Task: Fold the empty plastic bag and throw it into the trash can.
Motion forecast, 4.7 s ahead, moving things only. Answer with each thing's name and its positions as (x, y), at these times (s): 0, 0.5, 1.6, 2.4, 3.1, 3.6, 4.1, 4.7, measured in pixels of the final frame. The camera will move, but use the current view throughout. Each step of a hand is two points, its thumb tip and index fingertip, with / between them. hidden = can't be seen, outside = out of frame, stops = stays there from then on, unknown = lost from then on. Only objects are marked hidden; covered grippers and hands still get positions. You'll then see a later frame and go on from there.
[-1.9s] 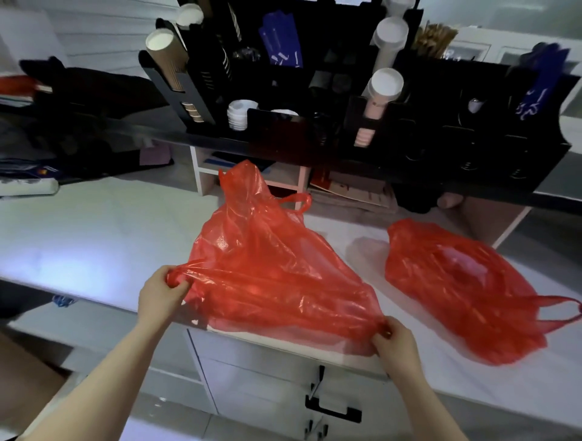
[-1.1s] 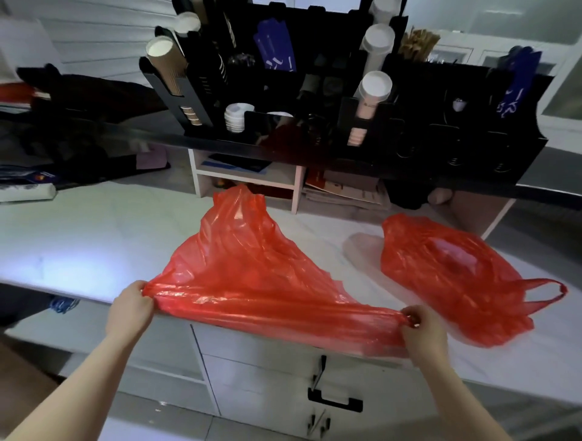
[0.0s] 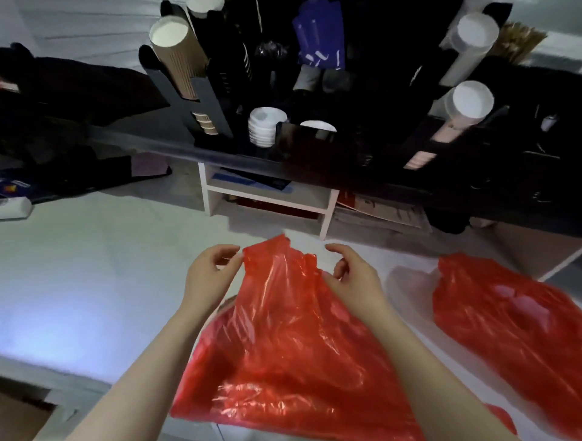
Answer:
red plastic bag: (286, 350) (284, 322) (290, 315) (269, 316) (276, 327) (278, 339) (273, 336) (269, 314)
left hand: (241, 252)/(243, 249) (219, 231)/(227, 235) (215, 205)/(221, 209) (197, 197)/(202, 199) (240, 255)/(233, 239) (248, 285)/(237, 253) (178, 323)/(162, 299) (182, 333)/(156, 309)
right hand: (324, 272)/(323, 245) (376, 265)/(368, 261) (362, 255)/(359, 257) (276, 280)/(279, 277) (355, 288)/(360, 286) (319, 300)/(321, 272) (243, 268)/(239, 246) (208, 254)/(210, 234)

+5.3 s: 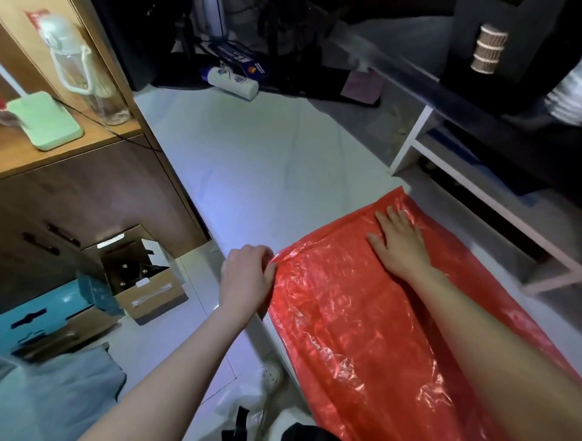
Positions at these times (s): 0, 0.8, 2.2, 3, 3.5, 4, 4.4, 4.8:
red plastic bag: (382, 327) (379, 317) (398, 326) (387, 342) (382, 353) (389, 368) (396, 350) (384, 341)
left hand: (273, 258)/(271, 258) (278, 250)/(263, 256) (324, 261)/(328, 238) (304, 299)/(319, 268) (286, 308)/(309, 272) (275, 333)/(304, 272) (286, 335)/(312, 283) (281, 317)/(306, 274)
right hand: (369, 233)/(378, 211) (370, 212)/(375, 195) (383, 413)/(420, 361) outside outside outside outside/(384, 430) outside

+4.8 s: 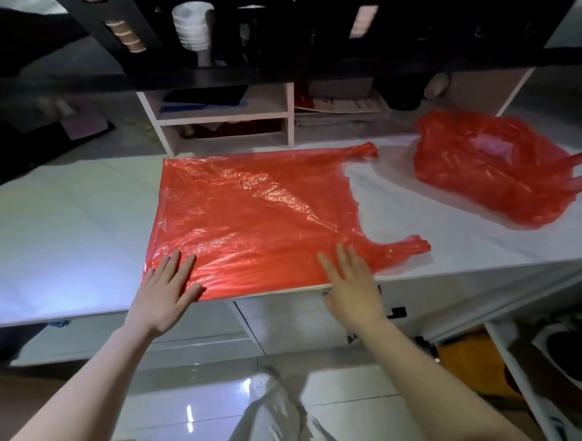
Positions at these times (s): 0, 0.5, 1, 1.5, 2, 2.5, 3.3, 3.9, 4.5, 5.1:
red plastic bag: (259, 223) (258, 227) (249, 228) (233, 229) (213, 233) (210, 232) (254, 211) (246, 187) (260, 207) (261, 209)
left hand: (200, 282)/(187, 251) (205, 310)/(178, 253) (160, 319)/(163, 268) (120, 277)/(128, 281) (111, 237)/(120, 245) (97, 234)/(112, 240) (153, 256)/(166, 246) (152, 201)/(147, 181) (152, 224)/(150, 224) (208, 211)/(206, 190)
right hand: (329, 288)/(322, 247) (385, 283)/(378, 245) (361, 283)/(349, 231) (335, 280)/(323, 263) (311, 299)/(320, 272) (315, 249)/(315, 238) (340, 200)/(343, 201) (340, 183)/(338, 179) (338, 208)/(345, 211) (338, 215)/(344, 217)

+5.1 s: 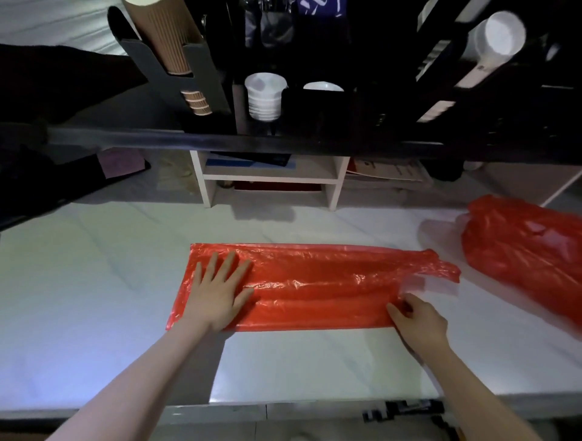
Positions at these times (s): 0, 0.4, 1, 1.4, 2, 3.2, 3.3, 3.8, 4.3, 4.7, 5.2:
red plastic bag: (305, 286) (303, 289) (306, 288) (307, 289) (310, 289) (311, 293) (307, 291) (296, 306) (317, 332) (354, 326) (394, 309)
left hand: (251, 288)/(247, 257) (249, 282)/(235, 253) (246, 284)/(231, 255) (245, 286)/(231, 255) (244, 287)/(230, 257) (232, 278)/(232, 258) (231, 276)/(231, 256) (224, 291)/(227, 277) (248, 353)/(255, 327) (280, 365)/(288, 348) (369, 380)/(375, 332)
right hand: (388, 302)/(393, 303) (395, 309)/(403, 307) (433, 289)/(436, 257) (436, 253)/(437, 254) (448, 274)/(451, 273) (360, 249)/(364, 232) (326, 273)/(327, 252) (308, 344)/(317, 315) (341, 380)/(363, 353) (364, 382)/(377, 350) (405, 355)/(413, 319)

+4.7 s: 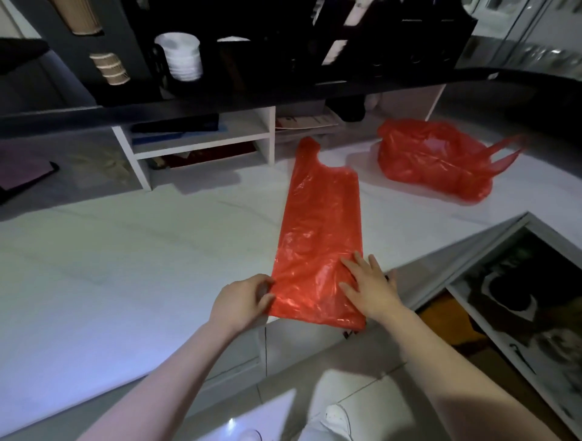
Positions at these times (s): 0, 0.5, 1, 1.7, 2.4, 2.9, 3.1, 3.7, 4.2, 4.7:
red plastic bag: (320, 241) (345, 219) (351, 220) (348, 214) (336, 208) (337, 207) (338, 207) (337, 205) (345, 216) (340, 212)
left hand: (272, 291)/(273, 278) (343, 274)/(337, 240) (350, 277)/(333, 242) (323, 281)/(327, 255) (308, 251)/(304, 245) (308, 250)/(296, 245) (339, 266)/(331, 236) (340, 265)/(327, 238) (344, 295)/(329, 254) (315, 259)/(320, 256)
right hand: (339, 280)/(342, 255) (362, 250)/(361, 223) (384, 279)/(367, 253) (385, 269)/(368, 254) (376, 248)/(381, 264) (377, 247)/(381, 260) (376, 248)/(379, 259) (355, 273)/(355, 234) (380, 276)/(374, 258) (381, 255)/(380, 258)

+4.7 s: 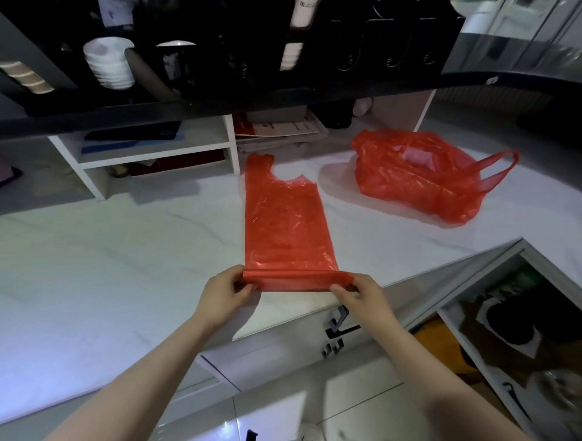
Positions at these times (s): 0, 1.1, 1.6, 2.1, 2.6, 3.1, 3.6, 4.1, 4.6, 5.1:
red plastic bag: (287, 234) (290, 233) (289, 233) (290, 236) (296, 249) (295, 242) (290, 243) (293, 259) (291, 255) (287, 255)
left hand: (254, 286)/(258, 283) (267, 287)/(259, 253) (294, 298)/(287, 262) (297, 305)/(287, 264) (289, 328)/(281, 283) (269, 284)/(265, 289) (275, 296)/(280, 265) (282, 328)/(278, 292) (262, 298)/(258, 265) (282, 304)/(267, 284)
right hand: (331, 284)/(331, 287) (330, 277)/(341, 288) (322, 273)/(342, 250) (303, 306)/(307, 259) (339, 309)/(326, 275) (337, 268)/(351, 280) (333, 276)/(319, 249) (346, 296)/(335, 280) (341, 269)/(340, 255) (323, 305)/(320, 262)

